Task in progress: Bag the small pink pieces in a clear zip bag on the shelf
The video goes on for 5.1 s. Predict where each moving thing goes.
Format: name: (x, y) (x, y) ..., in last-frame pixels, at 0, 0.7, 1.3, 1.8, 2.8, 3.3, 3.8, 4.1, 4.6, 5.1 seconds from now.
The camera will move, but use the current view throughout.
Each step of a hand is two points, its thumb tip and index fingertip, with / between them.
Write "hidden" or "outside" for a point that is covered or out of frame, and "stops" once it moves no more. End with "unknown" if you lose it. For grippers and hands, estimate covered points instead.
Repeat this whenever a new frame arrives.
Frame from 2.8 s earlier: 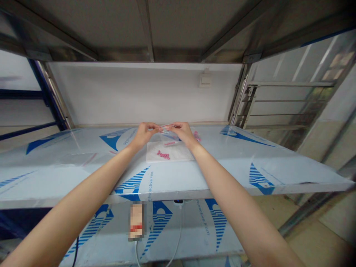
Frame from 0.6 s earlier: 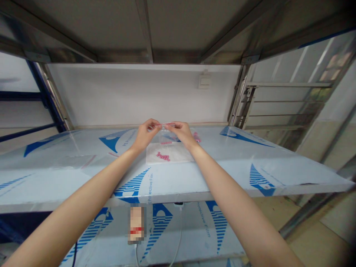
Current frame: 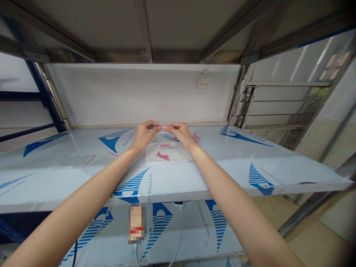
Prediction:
clear zip bag with red seal: (166, 137) (174, 126) (176, 135) (187, 138) stops
clear zip bag with red seal: (119, 149) (119, 149) (119, 149) (113, 151) (163, 135) (159, 139) (160, 137) (162, 137) (162, 138) (165, 137)
left hand: (161, 127)/(160, 128) (155, 123)/(154, 119) (144, 142)/(142, 139) (107, 158)/(111, 160) (159, 135)/(162, 135) (160, 135)/(158, 137) (161, 137)/(162, 138) (161, 135)/(160, 138) (160, 136)/(159, 137) (165, 143)/(167, 129)
right hand: (163, 127)/(164, 129) (181, 121)/(180, 121) (183, 137)/(179, 129) (194, 132)/(191, 120) (168, 128)/(165, 129) (157, 134)/(156, 134) (162, 135)/(159, 139) (161, 135)/(159, 139) (162, 134)/(161, 133) (167, 135)/(165, 130)

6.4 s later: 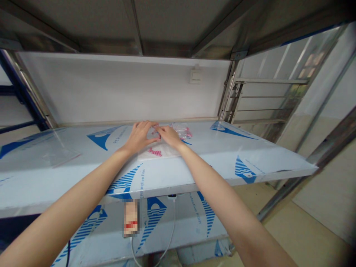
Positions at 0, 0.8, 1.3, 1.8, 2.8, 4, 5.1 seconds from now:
clear zip bag with red seal: (155, 134) (143, 131) (144, 132) (151, 136) (144, 131) (144, 132) (148, 135)
small pink piece: hidden (150, 150) (151, 146) (155, 126) hidden hidden hidden
small pink piece: hidden hidden hidden hidden hidden (151, 150) (162, 122)
left hand: (161, 139)/(158, 126) (149, 125)/(144, 119) (151, 128)/(147, 121) (159, 134)/(155, 126) (151, 124)/(148, 119) (151, 125)/(149, 121) (155, 128)/(153, 124)
right hand: (154, 126)/(154, 135) (153, 147)/(149, 145) (152, 145)/(151, 144) (155, 124)/(156, 124) (152, 141)/(152, 140) (151, 150)/(151, 150) (162, 121)/(161, 121)

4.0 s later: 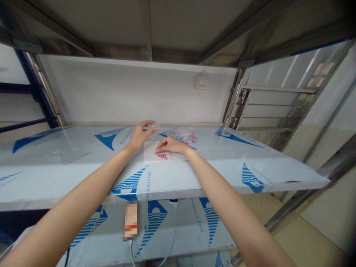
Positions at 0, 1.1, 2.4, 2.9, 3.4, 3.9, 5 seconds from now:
small pink piece: (156, 153) (168, 125) hidden hidden hidden hidden hidden
small pink piece: hidden hidden (156, 148) (164, 125) (161, 128) hidden hidden
left hand: (158, 128)/(156, 123) (161, 131)/(160, 126) (158, 130)/(156, 125) (164, 134)/(162, 128) (163, 133)/(161, 128) (157, 131)/(155, 127) (158, 131)/(155, 124)
right hand: (156, 152)/(156, 153) (168, 124)/(167, 124) (155, 147)/(155, 147) (165, 125)/(165, 125) (162, 127)/(162, 128) (161, 130)/(161, 130) (158, 139)/(157, 139)

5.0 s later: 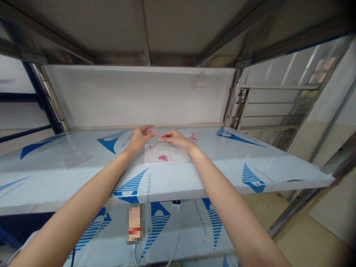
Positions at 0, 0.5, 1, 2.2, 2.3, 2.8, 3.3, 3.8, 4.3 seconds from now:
small pink piece: hidden hidden (162, 155) (190, 172) (189, 170) (160, 124) (159, 129) hidden hidden
left hand: (158, 133)/(155, 127) (158, 135)/(156, 130) (159, 136)/(157, 131) (160, 135)/(158, 131) (160, 135)/(159, 130) (160, 137)/(159, 132) (162, 136)/(161, 132) (155, 131)/(154, 129) (157, 132)/(155, 129)
right hand: (158, 141)/(158, 141) (162, 157)/(159, 154) (163, 156)/(162, 154) (191, 174)/(190, 174) (191, 170)/(189, 170) (159, 125)/(160, 121) (159, 129)/(157, 128) (163, 148)/(160, 148) (167, 156)/(166, 154)

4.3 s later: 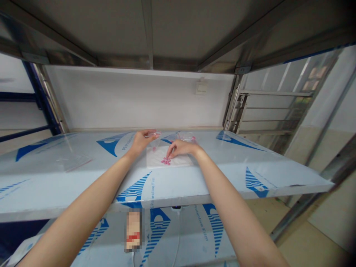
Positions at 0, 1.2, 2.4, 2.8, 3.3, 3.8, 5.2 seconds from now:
small pink piece: hidden (163, 156) (165, 141) (164, 136) hidden hidden hidden
left hand: (159, 136)/(157, 132) (160, 135)/(158, 131) (160, 136)/(158, 132) (167, 142)/(165, 136) (163, 138)/(160, 133) (161, 137)/(159, 133) (161, 135)/(158, 130)
right hand: (170, 160)/(168, 158) (165, 155)/(163, 155) (164, 143)/(164, 143) (164, 135)/(163, 135) (168, 136)/(168, 138) (168, 161)/(168, 160) (172, 165)/(170, 161)

